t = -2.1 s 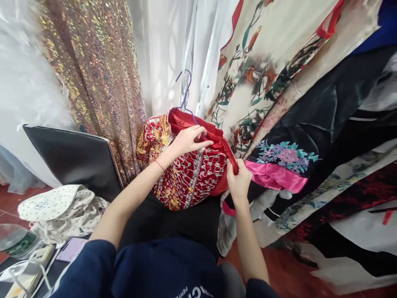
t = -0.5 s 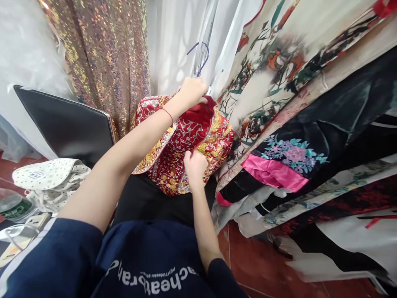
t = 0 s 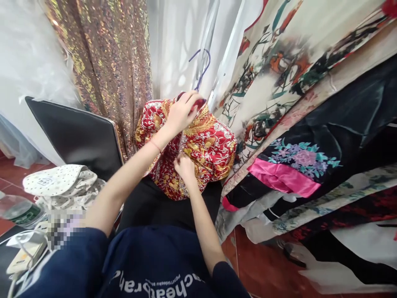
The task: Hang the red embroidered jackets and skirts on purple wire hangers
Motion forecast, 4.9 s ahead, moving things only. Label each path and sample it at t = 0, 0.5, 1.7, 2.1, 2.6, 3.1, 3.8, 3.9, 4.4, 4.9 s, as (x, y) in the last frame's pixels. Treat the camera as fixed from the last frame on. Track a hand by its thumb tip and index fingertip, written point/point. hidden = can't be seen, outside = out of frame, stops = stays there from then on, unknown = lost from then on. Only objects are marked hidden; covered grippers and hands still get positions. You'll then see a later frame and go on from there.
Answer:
red and gold embroidered jacket: (189, 147) (187, 139) (195, 139) (193, 139) (183, 138) (189, 141) (191, 141) (190, 141) (185, 139) (185, 139)
left hand: (192, 108)/(199, 100) (158, 168)/(156, 169) (178, 177)/(177, 180) (176, 178)/(176, 177) (172, 177)/(170, 176) (174, 180)/(172, 177) (175, 181)/(174, 181) stops
right hand: (177, 157)/(177, 159) (182, 144)/(189, 140) (188, 148)/(190, 152) (186, 180)/(185, 183) (174, 180)/(172, 180) (181, 181)/(178, 182) (178, 184)/(176, 184) stops

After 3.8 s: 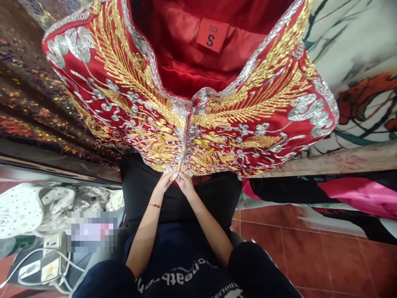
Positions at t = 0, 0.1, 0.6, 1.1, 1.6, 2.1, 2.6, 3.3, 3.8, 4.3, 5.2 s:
red and gold embroidered jacket: (191, 103) (189, 104) (181, 103) (181, 102) (183, 103) (197, 104) (192, 106) (191, 107) (189, 108) (191, 107) (194, 108)
left hand: (177, 169)/(176, 167) (177, 169)/(176, 168) (178, 170)/(176, 170) (178, 171)/(176, 169) (180, 171)/(178, 166) (181, 174)/(181, 175) (173, 170)/(177, 170) stops
right hand: (181, 169)/(178, 167) (181, 168)/(178, 167) (181, 169)/(177, 168) (181, 169)/(177, 169) (181, 169)/(178, 167) (182, 170)/(185, 179) (177, 175)/(179, 177) (179, 172)/(178, 175) (178, 177)/(180, 174) (181, 171)/(178, 172) (182, 171)/(186, 179)

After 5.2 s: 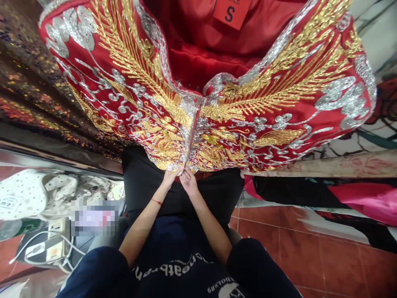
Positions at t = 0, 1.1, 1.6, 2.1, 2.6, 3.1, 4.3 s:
red and gold embroidered jacket: (200, 101) (209, 105) (208, 102) (207, 99) (204, 97) (208, 99) (200, 97)
left hand: (184, 167)/(180, 163) (182, 171)/(181, 165) (182, 170)/(181, 164) (182, 168)/(181, 164) (182, 170)/(181, 163) (183, 171)/(181, 164) (181, 196)/(179, 188)
right hand: (185, 165)/(188, 174) (182, 172)/(183, 174) (183, 171)/(184, 174) (183, 168)/(182, 174) (185, 162)/(185, 170) (180, 171)/(184, 176) (187, 154)/(187, 164)

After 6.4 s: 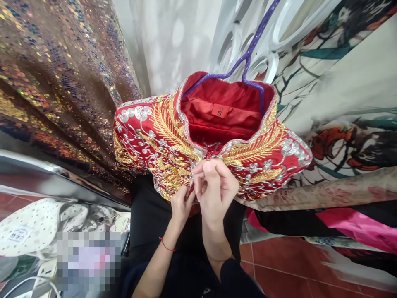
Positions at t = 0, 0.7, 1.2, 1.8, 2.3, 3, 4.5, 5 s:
red and gold embroidered jacket: (208, 147) (210, 145) (210, 147) (209, 154) (203, 157) (198, 148) (202, 166) (201, 158)
left hand: (191, 190)/(188, 198) (191, 173)/(192, 164) (191, 139)/(187, 130) (139, 91)/(142, 95) (136, 89)/(140, 116) (129, 105)/(133, 127) (133, 120)/(135, 138) (149, 123)/(140, 136)
right hand: (205, 165)/(193, 177) (202, 150)/(201, 164) (208, 158)/(208, 171) (294, 141)/(285, 146) (272, 135)/(272, 150) (275, 119)/(266, 138) (208, 142)/(202, 161) (206, 146)/(197, 162)

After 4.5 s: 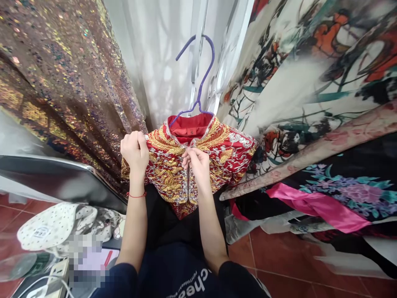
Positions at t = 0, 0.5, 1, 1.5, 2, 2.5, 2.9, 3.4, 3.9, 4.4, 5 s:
red and gold embroidered jacket: (186, 161) (186, 157) (189, 158) (195, 158) (190, 148) (198, 155) (194, 159) (195, 163) (196, 164) (203, 171) (209, 180)
left hand: (140, 134)/(141, 145) (150, 136)/(144, 144) (159, 139)/(145, 145) (179, 176)/(164, 173) (183, 190)/(177, 193) (165, 190)/(164, 190) (174, 185)/(168, 185) (170, 154)/(154, 151) (119, 131)/(123, 123) (149, 130)/(149, 122) (212, 129)/(213, 124)
right hand: (187, 145)/(186, 158) (188, 149)/(183, 160) (187, 167)/(185, 177) (184, 183)/(182, 190) (180, 199)/(180, 200) (180, 200)/(180, 204) (212, 136)/(208, 132) (206, 125)/(212, 133) (206, 126)/(211, 134) (207, 134)/(211, 136) (213, 144)/(217, 146)

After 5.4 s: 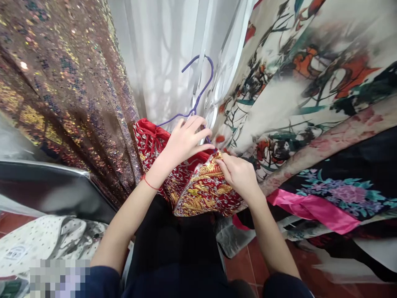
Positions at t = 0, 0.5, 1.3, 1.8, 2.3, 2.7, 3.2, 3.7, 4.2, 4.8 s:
red and gold embroidered jacket: (208, 189) (231, 200) (203, 220) (201, 225) (176, 247) (172, 239) (164, 241) (164, 234) (160, 255) (191, 182)
left hand: (213, 146)/(208, 136) (216, 148)/(206, 138) (194, 225)/(185, 199) (182, 212)/(186, 211) (133, 247)/(139, 250) (129, 224)/(136, 219) (119, 213)/(126, 208) (122, 198)/(126, 203) (166, 233)/(145, 210) (154, 200)/(160, 186)
right hand: (218, 160)/(221, 165) (262, 179)/(262, 189) (191, 197)/(196, 183) (228, 176)/(231, 166) (227, 157)/(240, 157) (203, 216)/(217, 193) (191, 243)/(187, 242) (191, 243)/(185, 243) (189, 208)/(188, 194) (221, 172)/(227, 172)

